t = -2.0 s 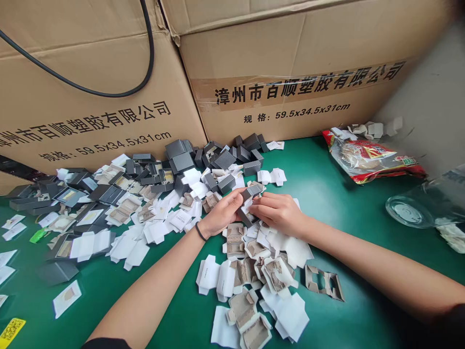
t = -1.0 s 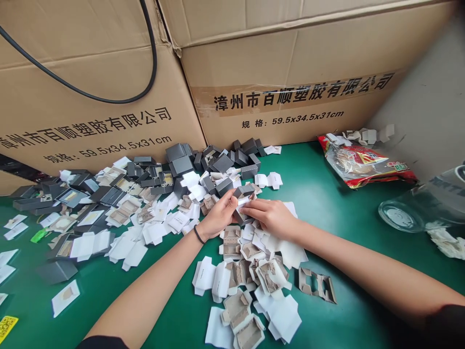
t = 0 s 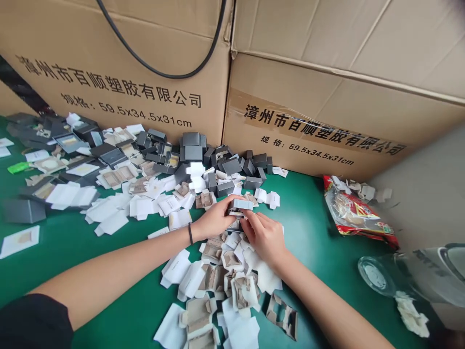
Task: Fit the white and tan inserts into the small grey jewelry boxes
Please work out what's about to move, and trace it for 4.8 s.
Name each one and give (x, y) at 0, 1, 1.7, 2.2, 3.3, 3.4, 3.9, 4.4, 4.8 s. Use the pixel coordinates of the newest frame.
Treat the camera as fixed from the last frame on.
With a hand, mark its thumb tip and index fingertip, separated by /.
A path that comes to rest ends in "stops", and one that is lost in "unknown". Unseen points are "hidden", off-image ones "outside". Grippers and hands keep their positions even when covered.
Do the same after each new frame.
small grey hinged jewelry box: (240, 210) (243, 215) (238, 207) (239, 207) (240, 208) (240, 207) (230, 202) (232, 203) (236, 203)
left hand: (236, 217)/(249, 202) (235, 221)/(246, 205) (235, 216)/(240, 205) (237, 215)/(241, 202) (241, 217)/(244, 204) (241, 214)/(243, 204) (235, 202)/(241, 194) stops
right hand: (245, 219)/(242, 214) (248, 216)/(247, 219) (245, 218)/(239, 206) (243, 217)/(238, 206) (243, 217)/(236, 206) (246, 216)/(238, 206) (276, 199)/(267, 199) (256, 220)/(245, 211) (266, 204)/(261, 198)

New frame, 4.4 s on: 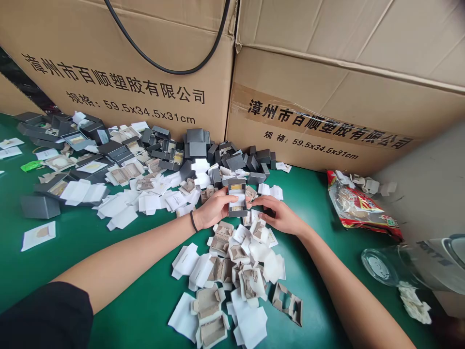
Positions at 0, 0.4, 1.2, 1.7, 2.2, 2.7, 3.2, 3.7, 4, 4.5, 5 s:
small grey hinged jewelry box: (237, 198) (241, 198) (247, 207) (248, 209) (249, 209) (250, 210) (249, 210) (249, 211) (246, 205) (240, 196) (240, 196)
white folded insert: (237, 202) (240, 202) (245, 209) (246, 209) (248, 209) (248, 211) (248, 210) (248, 212) (244, 204) (239, 197) (239, 198)
white lid insert: hidden (269, 194) (265, 193) (261, 198) (254, 201) (252, 202) (251, 200) (251, 199) (250, 193) (244, 187) (244, 187)
white and tan insert: hidden hidden hidden hidden hidden hidden hidden hidden (265, 236) (259, 235) (267, 204)
left hand: (241, 197)/(245, 188) (241, 195)/(247, 188) (242, 195)/(255, 199) (244, 195)/(253, 204) (247, 199)/(250, 207) (248, 200)/(253, 207) (246, 199)/(253, 204) (246, 202)/(254, 198) (241, 194)/(252, 198) (236, 187)/(249, 194) (235, 187)/(250, 198)
right hand: (261, 214)/(250, 205) (270, 198)/(265, 192) (266, 199)/(269, 184) (266, 207)/(268, 197) (265, 207)/(257, 200) (262, 206)/(255, 202) (265, 206)/(252, 195) (267, 209)/(251, 198) (277, 204)/(263, 198) (261, 242)/(253, 236) (268, 195)/(264, 199)

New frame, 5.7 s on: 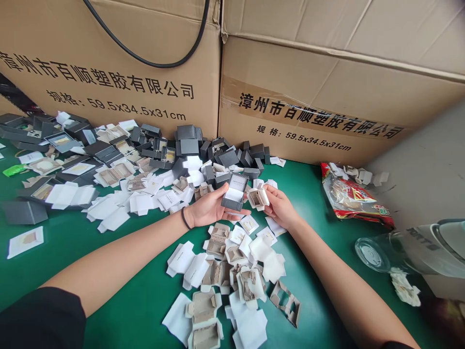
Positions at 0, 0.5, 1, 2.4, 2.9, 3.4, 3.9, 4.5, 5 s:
small grey hinged jewelry box: (235, 193) (232, 194) (230, 199) (230, 196) (225, 193) (225, 194) (227, 197) (228, 199) (226, 200)
white folded insert: (234, 196) (231, 197) (229, 202) (229, 198) (225, 195) (225, 197) (227, 199) stops
white lid insert: (238, 183) (239, 185) (241, 191) (239, 189) (236, 186) (236, 188) (238, 190) (238, 193) (237, 194)
white and tan insert: (258, 198) (253, 199) (251, 205) (247, 198) (244, 197) (245, 201) stops
left hand: (228, 185)/(247, 196) (228, 185)/(244, 200) (229, 188)/(244, 195) (227, 185)/(244, 189) stops
right hand: (262, 189)/(262, 195) (260, 189)/(263, 193) (261, 193)/(261, 195) (250, 202)/(248, 198) (249, 204)/(246, 203) (249, 207)/(250, 207) (249, 205)/(251, 204) (255, 198)/(255, 194) (251, 200)/(248, 196)

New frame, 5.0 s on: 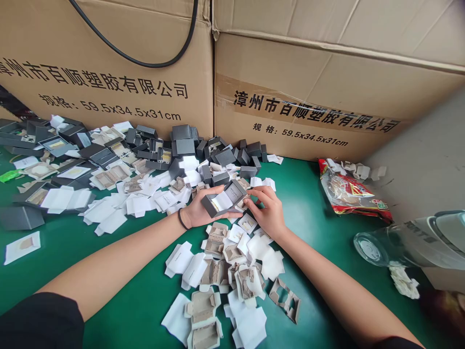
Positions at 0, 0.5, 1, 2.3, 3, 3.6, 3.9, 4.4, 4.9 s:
small grey hinged jewelry box: (223, 200) (223, 201) (210, 231) (217, 201) (220, 204) (218, 203) (216, 202) (218, 205) (219, 207)
white and tan insert: (244, 201) (246, 198) (248, 195) (243, 189) (244, 190) (241, 192) (240, 193) (241, 198) (241, 199)
left hand: (223, 186)/(240, 186) (224, 186)/(234, 190) (231, 190)/(239, 196) (223, 184)/(236, 188) (229, 188)/(236, 187) (226, 184)/(234, 189) (224, 182)/(234, 189) (227, 188)/(237, 191) (229, 190)/(238, 193)
right hand: (248, 199)/(245, 195) (251, 198)/(247, 196) (255, 193)/(252, 193) (253, 199)/(247, 195) (251, 199)/(243, 197) (247, 200)/(245, 195) (245, 203)/(245, 195) (245, 206)/(242, 195) (241, 208)/(239, 189)

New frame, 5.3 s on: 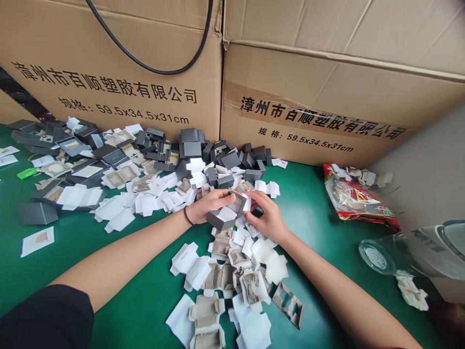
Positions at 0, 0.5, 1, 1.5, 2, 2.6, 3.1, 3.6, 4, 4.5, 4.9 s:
small grey hinged jewelry box: (227, 210) (226, 210) (227, 205) (227, 202) (231, 201) stops
white folded insert: (227, 213) (226, 212) (229, 206) (228, 204) (225, 201) hidden hidden hidden hidden hidden hidden
white and tan insert: (246, 204) (246, 203) (248, 196) (249, 193) (247, 192) (250, 193) (242, 202) (241, 202) stops
left hand: (238, 196)/(244, 197) (236, 194)/(244, 196) (235, 189)/(238, 190) (237, 193)/(237, 187) (231, 188)/(234, 179) (240, 198)/(233, 192) (241, 204)/(236, 195) (240, 203)/(237, 195) (240, 203)/(237, 195) (240, 205)/(237, 196) (240, 201)/(234, 195)
right hand: (246, 211)/(242, 195) (245, 211)/(243, 192) (249, 205)/(248, 191) (250, 203)/(251, 190) (251, 202)/(252, 189) (251, 204)/(252, 188) (241, 213)/(241, 197) (241, 213)/(240, 197) (241, 213)/(240, 196) (238, 217)/(238, 200) (239, 215)/(237, 198)

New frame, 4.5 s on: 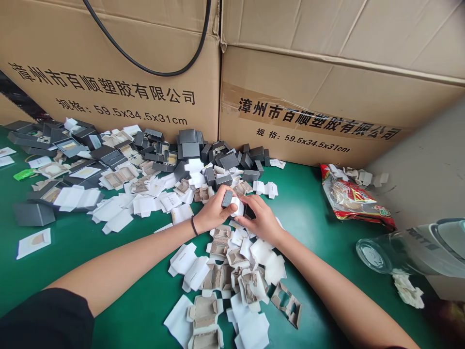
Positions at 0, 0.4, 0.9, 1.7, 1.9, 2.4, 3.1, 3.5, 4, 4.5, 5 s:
right hand: (236, 217)/(236, 200) (237, 216)/(235, 199) (241, 216)/(233, 212) (239, 214)/(235, 210) (239, 213)/(236, 211) (239, 213)/(235, 201) (239, 215)/(234, 211) (239, 215)/(234, 212) (233, 216)/(233, 202) (239, 216)/(235, 212) (237, 215)/(235, 212)

